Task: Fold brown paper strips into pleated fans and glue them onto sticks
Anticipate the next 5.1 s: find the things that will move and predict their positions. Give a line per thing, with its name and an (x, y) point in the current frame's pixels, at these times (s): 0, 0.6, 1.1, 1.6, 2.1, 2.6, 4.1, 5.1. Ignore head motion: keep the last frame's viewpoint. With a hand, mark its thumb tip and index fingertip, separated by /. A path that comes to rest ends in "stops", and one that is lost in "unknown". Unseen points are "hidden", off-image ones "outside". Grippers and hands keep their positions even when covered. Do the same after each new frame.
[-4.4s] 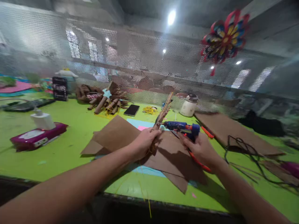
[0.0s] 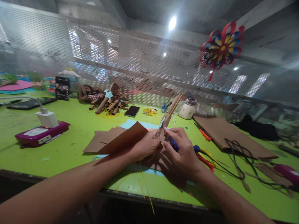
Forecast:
brown pleated paper fan with handle and blue star: (164, 121) (165, 120) (165, 120) (164, 119) (160, 117) (161, 116) (153, 117) (159, 119)
blue hot glue gun: (175, 144) (175, 144) (175, 144) (175, 144) (175, 144) (175, 144) (185, 138) (183, 128)
left hand: (168, 139)/(169, 139) (168, 140)/(168, 140) (170, 139)/(169, 139) (168, 136)/(169, 136) (164, 131)/(161, 133) (157, 124)/(158, 131) (159, 129)/(156, 129) (163, 134)/(161, 133)
right hand: (166, 143)/(164, 128) (166, 144)/(165, 128) (166, 143)/(164, 128) (167, 141)/(166, 126) (170, 138)/(169, 131) (172, 136)/(168, 133) (189, 145)/(185, 140) (180, 135)/(178, 134)

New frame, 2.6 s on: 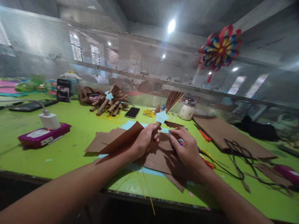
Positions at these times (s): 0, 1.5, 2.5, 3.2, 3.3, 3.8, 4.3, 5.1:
brown pleated paper fan with handle and blue star: (162, 117) (153, 118) (159, 120) (160, 120) (160, 120) (159, 120) (156, 119) (162, 119)
blue hot glue gun: (177, 143) (184, 139) (182, 129) (182, 129) (183, 129) (182, 129) (191, 123) (199, 151)
left hand: (158, 125)/(158, 131) (160, 130)/(157, 130) (163, 134)/(161, 134) (163, 135)/(162, 135) (163, 135)/(162, 135) (163, 134)/(162, 134) (161, 132)/(160, 131) (164, 135)/(163, 136)
right hand: (172, 137)/(169, 133) (189, 146)/(185, 141) (180, 136)/(178, 134) (180, 135)/(179, 134) (180, 135)/(179, 134) (180, 135)/(177, 132) (188, 129)/(185, 134) (185, 135)/(182, 132)

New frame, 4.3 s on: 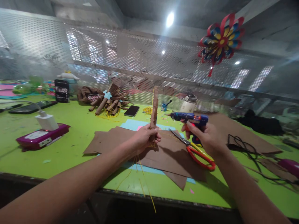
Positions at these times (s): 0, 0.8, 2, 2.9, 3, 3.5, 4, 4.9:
brown pleated paper fan with handle and blue star: (154, 116) (161, 117) (166, 121) stops
blue hot glue gun: (191, 119) (199, 149) stops
left hand: (160, 130)/(158, 129) (163, 133)/(162, 133) (166, 139)/(166, 138) (166, 139)/(167, 136) stops
right hand: (187, 126)/(185, 131) (184, 132)/(182, 129) (170, 140)/(166, 138) (168, 142)/(162, 137) stops

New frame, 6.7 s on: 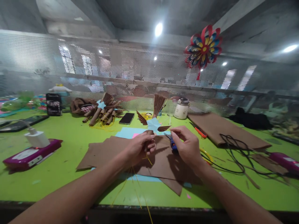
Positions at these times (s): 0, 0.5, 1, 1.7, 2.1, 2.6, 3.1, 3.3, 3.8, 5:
brown pleated paper fan with handle and blue star: (153, 124) (151, 122) (150, 120) (149, 122) (146, 121) (142, 118) (145, 119) (145, 120) (144, 119) (165, 130)
left hand: (156, 137)/(150, 141) (154, 134)/(156, 138) (153, 132)/(156, 134) (157, 133)/(161, 137) (152, 129)/(155, 133) (149, 124)/(151, 129) (151, 127)/(155, 133) (150, 128)/(154, 132) (149, 128)/(153, 133) (162, 140)/(160, 144)
right hand: (173, 134)/(170, 132) (169, 133)/(167, 136) (160, 142)/(160, 147) (152, 150)/(154, 153) (156, 147)/(155, 154) (158, 144)/(157, 146) (153, 153)/(153, 161) (151, 157)/(153, 165) (150, 164)/(153, 172) (180, 118)/(177, 117)

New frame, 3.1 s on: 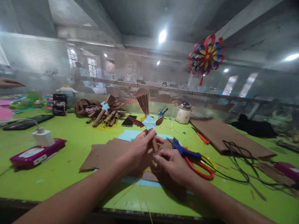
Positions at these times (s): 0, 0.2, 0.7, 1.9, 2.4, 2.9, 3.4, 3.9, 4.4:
brown pleated paper fan with handle and blue star: (149, 123) (149, 123) (148, 122) (169, 134) (165, 128) (160, 124) (168, 133) (168, 130) (167, 130)
left hand: (155, 131)/(158, 136) (155, 131)/(158, 135) (153, 131)/(156, 137) (167, 144)/(164, 148) (163, 138)/(160, 144) (158, 133)/(159, 139) (164, 143)/(162, 149) (156, 142)/(155, 141) (156, 143)/(155, 145)
right hand: (156, 157)/(157, 165) (155, 160)/(157, 169) (154, 168)/(156, 176) (184, 122)/(181, 121) (188, 123)/(186, 126) (176, 135)/(171, 131) (200, 121)/(192, 120) (192, 124)/(189, 131) (189, 128)/(187, 139)

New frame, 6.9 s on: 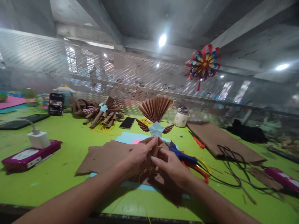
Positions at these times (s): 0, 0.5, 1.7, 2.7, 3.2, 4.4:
brown pleated paper fan with handle and blue star: (156, 129) (154, 131) (154, 131) (152, 131) (144, 128) (144, 126)
left hand: (159, 137)/(162, 142) (153, 133)/(155, 134) (148, 130)/(149, 131) (157, 140)/(157, 142) (150, 132)/(151, 135) (147, 132)/(148, 137)
right hand: (153, 159)/(150, 155) (153, 160)/(150, 164) (155, 158)/(150, 157) (152, 164)/(150, 164) (153, 164)/(151, 172) (146, 182)/(145, 194)

